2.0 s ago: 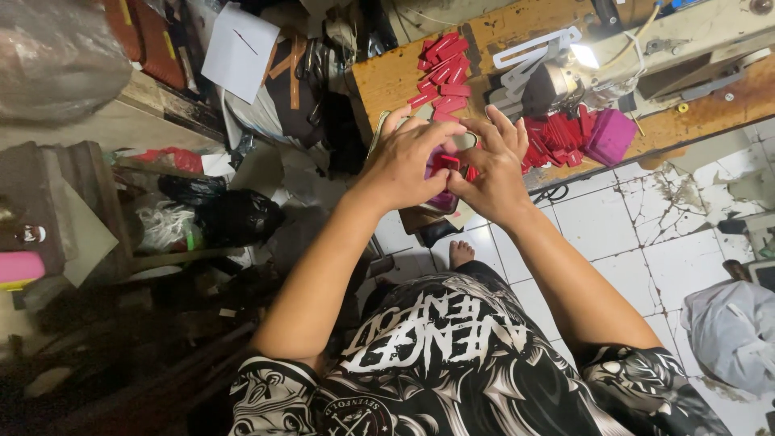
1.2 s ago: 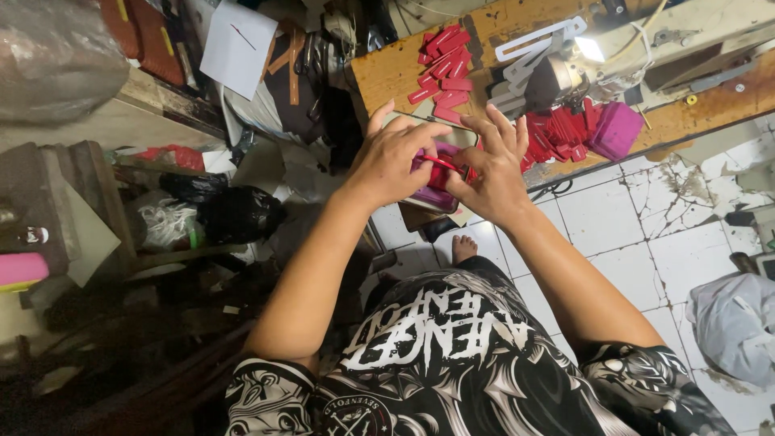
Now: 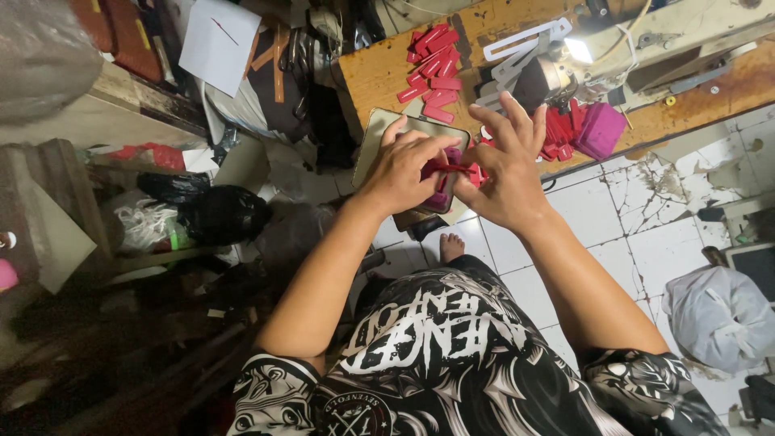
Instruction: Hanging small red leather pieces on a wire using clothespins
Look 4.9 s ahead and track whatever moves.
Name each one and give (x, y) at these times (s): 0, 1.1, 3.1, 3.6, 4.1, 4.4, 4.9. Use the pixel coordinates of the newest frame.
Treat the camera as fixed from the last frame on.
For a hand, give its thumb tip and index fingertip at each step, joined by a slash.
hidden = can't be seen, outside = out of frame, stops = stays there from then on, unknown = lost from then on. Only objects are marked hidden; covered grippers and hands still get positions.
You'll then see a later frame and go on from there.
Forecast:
red leather tag with white lettering: (452, 168) (521, 161) outside outside outside outside hidden
left hand: (440, 174)/(458, 139) (515, 166)/(511, 101) unknown
right hand: (461, 175)/(464, 167) (500, 186)/(510, 183) outside outside outside outside unknown

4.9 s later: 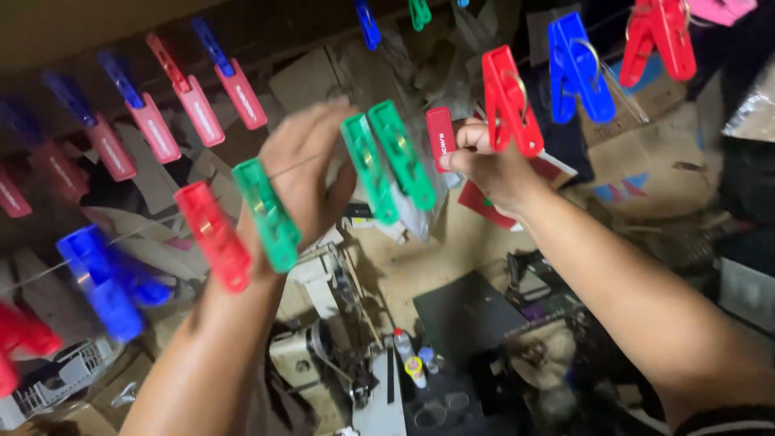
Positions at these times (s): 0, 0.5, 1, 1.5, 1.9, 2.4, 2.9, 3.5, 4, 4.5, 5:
red leather tag with white lettering: (442, 139) (424, 93) (385, 94) (362, 81) (360, 76) (352, 69) (352, 66) (354, 65) (330, 70) (301, 78) (294, 81)
dark blue clothespin: (368, 24) (368, 24) (345, 2) (338, 17) (333, 21) (335, 24) (340, 24) (346, 25) (316, 29) (284, 37) (278, 40)
left hand: (340, 161)/(353, 112) (370, 59)/outside outside outside/(338, 3) outside outside outside outside outside outside/(279, 6) outside/(270, 30)
right hand: (443, 160)/(453, 166) (433, 121)/(433, 120) (389, 117)/(416, 112) (369, 101)/(377, 104) (368, 96)/(372, 98) (361, 88)/(358, 87) (361, 85)/(357, 86) (362, 85)/(359, 84) (341, 90)/(335, 88) (306, 102)/(309, 100) (300, 105)/(303, 103)

